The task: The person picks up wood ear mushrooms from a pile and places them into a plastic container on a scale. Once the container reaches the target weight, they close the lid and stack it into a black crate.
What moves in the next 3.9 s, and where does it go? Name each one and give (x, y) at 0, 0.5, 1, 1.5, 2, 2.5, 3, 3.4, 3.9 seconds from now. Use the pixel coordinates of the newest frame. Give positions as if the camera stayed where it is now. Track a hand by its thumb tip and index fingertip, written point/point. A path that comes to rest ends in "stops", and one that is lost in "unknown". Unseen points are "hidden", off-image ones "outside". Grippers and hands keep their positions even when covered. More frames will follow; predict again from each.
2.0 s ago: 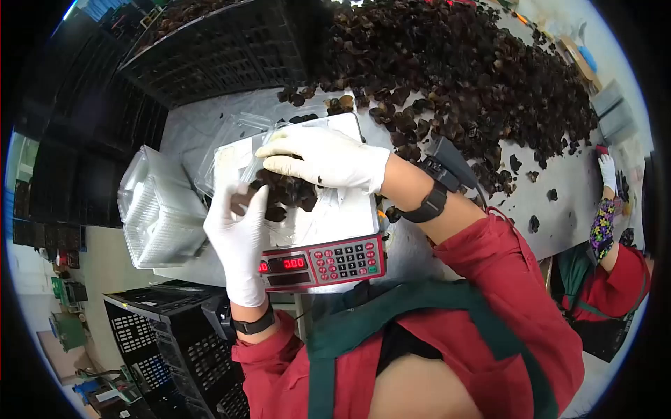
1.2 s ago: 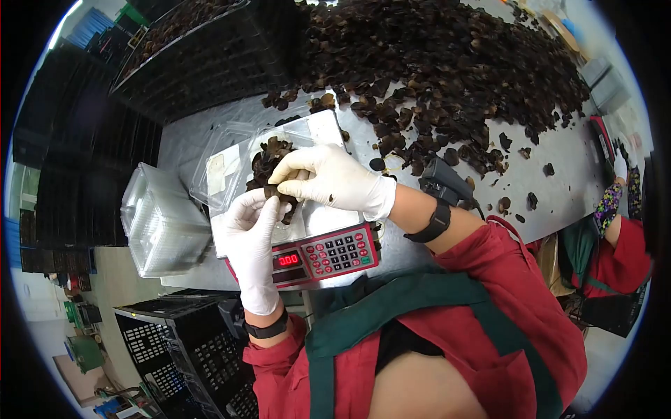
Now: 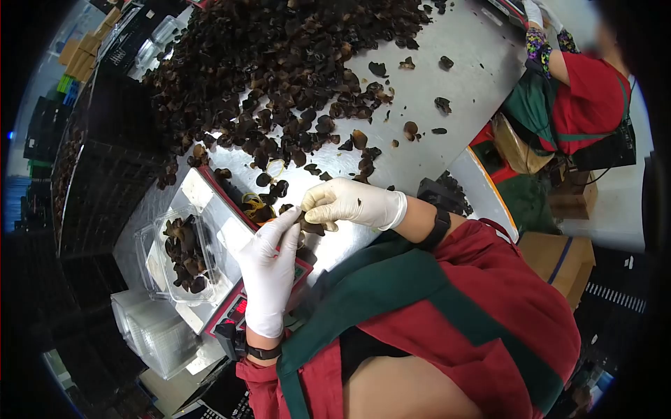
brown wood ear mushroom: (311, 225) (335, 221) (340, 194) hidden hidden hidden hidden hidden hidden
bunch of mushroom scraps: (363, 159) (363, 159) (363, 159) (363, 159) (359, 163) (384, 128) (487, 151) hidden hidden
left hand: (293, 228)/(295, 217) (316, 239)/(315, 222) (306, 210)/(307, 199) (346, 204)/(336, 163) (359, 194)/(326, 163) (386, 144)/(361, 116) (482, 181)/(484, 150) (402, 183)/(384, 142) (488, 145)/(482, 115)
right hand: (306, 218)/(301, 220) (323, 217)/(325, 225) (332, 184)/(330, 197) (432, 107)/(426, 92) (385, 75)/(386, 64) (371, 114)/(363, 115) (494, 144)/(494, 145) (460, 69)/(458, 56) (481, 114)/(474, 112)

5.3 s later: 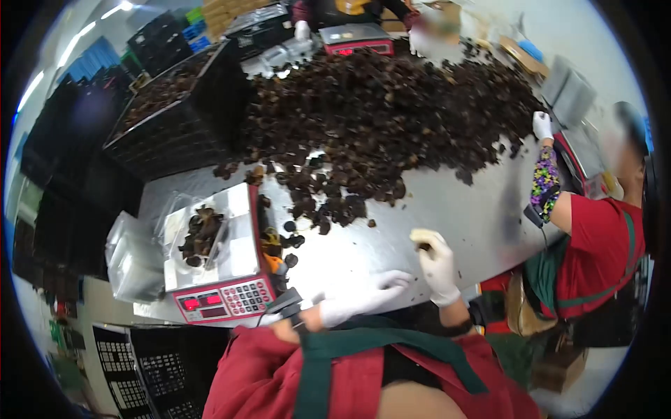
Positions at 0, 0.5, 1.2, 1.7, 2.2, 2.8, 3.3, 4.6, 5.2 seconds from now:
dark wood ear mushroom: hidden hidden hidden (379, 184) (437, 235) hidden hidden hidden hidden
left hand: (400, 290)/(409, 280) (343, 299)/(350, 286) unknown
right hand: (422, 250)/(414, 239) (403, 221)/(396, 218) (333, 145)/(331, 142) (379, 170)/(366, 175) (443, 217)/(427, 230) (339, 191)/(332, 187) (422, 220)/(416, 211) (455, 222)/(449, 227) (418, 231)/(422, 227)

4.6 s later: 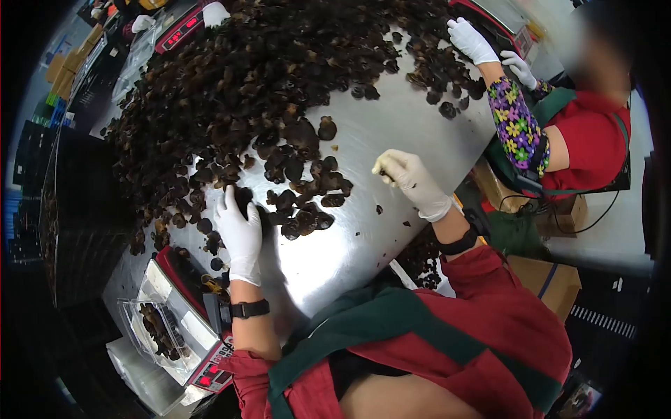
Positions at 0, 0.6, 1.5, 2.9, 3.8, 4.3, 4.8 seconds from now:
dark wood ear mushroom: hidden hidden hidden (239, 217) (239, 217) (235, 223) (230, 251)
left hand: (248, 206)/(227, 186) (309, 177)/(303, 155) (325, 242)/(323, 214) (254, 255)/(225, 234) (285, 267)/(280, 253) (249, 266)/(240, 257) (258, 290)/(243, 278)
right hand: (379, 164)/(375, 172) (341, 192)/(343, 184) (451, 233)/(444, 226) (428, 220)/(417, 203) (269, 228)/(254, 222) (254, 235)/(253, 233) (251, 253)/(248, 249)

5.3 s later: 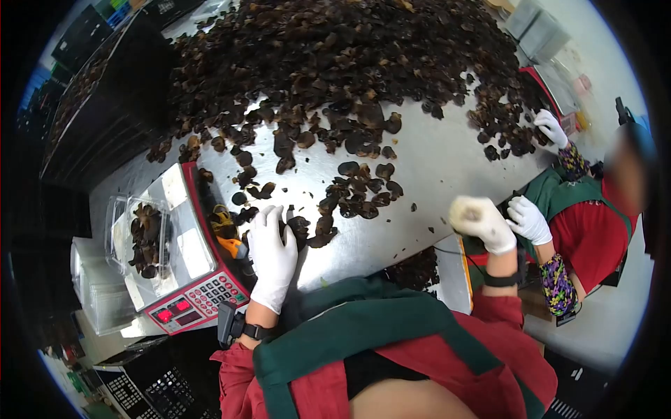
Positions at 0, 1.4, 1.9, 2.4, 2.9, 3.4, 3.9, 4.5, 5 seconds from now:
brown wood ear mushroom: hidden (402, 189) (404, 213) (415, 246) hidden hidden hidden hidden hidden
left hand: (284, 230)/(279, 208) (316, 225)/(316, 219) (308, 200)/(310, 195) (352, 244)/(360, 222) (310, 257)/(301, 222) (304, 256)/(282, 218) (312, 233)/(313, 221) (318, 239)/(310, 210) (315, 238)/(312, 213)
right hand: (453, 225)/(453, 224) (399, 191)/(399, 186) (402, 213)/(393, 209) (421, 229)/(401, 242) (380, 193)/(383, 182) (444, 218)/(440, 221) (374, 173)/(376, 153) (340, 122)/(343, 95) (328, 162)/(325, 149)

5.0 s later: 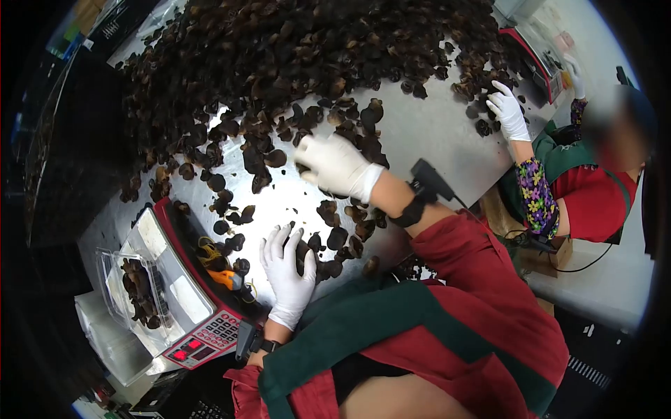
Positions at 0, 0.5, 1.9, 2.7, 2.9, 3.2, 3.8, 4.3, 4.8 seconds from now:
heap of wood ear mushrooms: (288, 52) (288, 52) (288, 52) (288, 52) (284, 31) (291, 38) (291, 42) (282, 37) (319, 32)
left hand: (308, 255)/(299, 231) (314, 250)/(306, 225) (360, 122)/(364, 104) (138, 127)/(128, 134) (147, 117)/(136, 121) (195, 77)/(187, 72) (150, 76)/(139, 78) (161, 78)/(155, 77) (253, 88)/(242, 65)
right hand: (307, 172)/(300, 158) (388, 173)/(380, 160) (419, 148)/(404, 159) (203, 86)/(195, 78) (162, 110)/(155, 105) (198, 73)/(198, 71) (346, 13)/(337, 6) (195, 53)/(192, 44) (244, 61)/(245, 46)

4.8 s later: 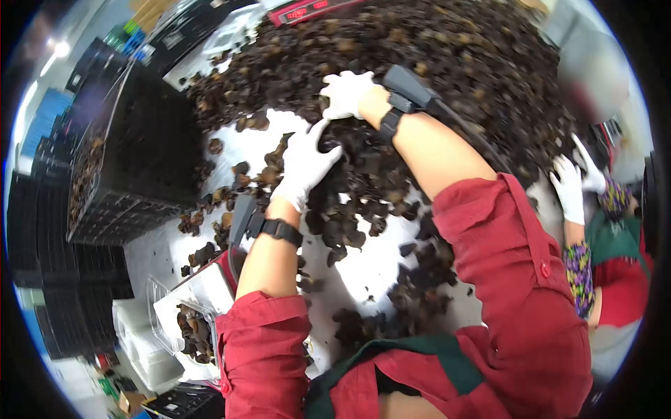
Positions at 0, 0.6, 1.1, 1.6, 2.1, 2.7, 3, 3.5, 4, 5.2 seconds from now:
heap of wood ear mushrooms: (404, 89) (425, 113) (447, 140) (455, 125) (420, 155) stops
dark wood ear mushroom: hidden hidden hidden hidden hidden (419, 243) (437, 270) hidden hidden hidden
left hand: (336, 152)/(324, 122) (458, 330)/(484, 303) (372, 274)/(369, 246) (370, 290)/(370, 259) (362, 324)/(356, 296) (359, 323)/(361, 307) (377, 324)/(375, 310) (384, 264)/(402, 237) (368, 306)/(371, 279) (361, 333)/(358, 312)
right hand: (326, 117)/(326, 97) (376, 160)/(377, 123) (378, 205)/(372, 172) (404, 247)/(403, 219) (438, 256)/(442, 249) (417, 246)/(411, 230) (434, 273)/(428, 260) (490, 295)/(488, 282) (432, 227)/(432, 216) (336, 254)/(332, 246)

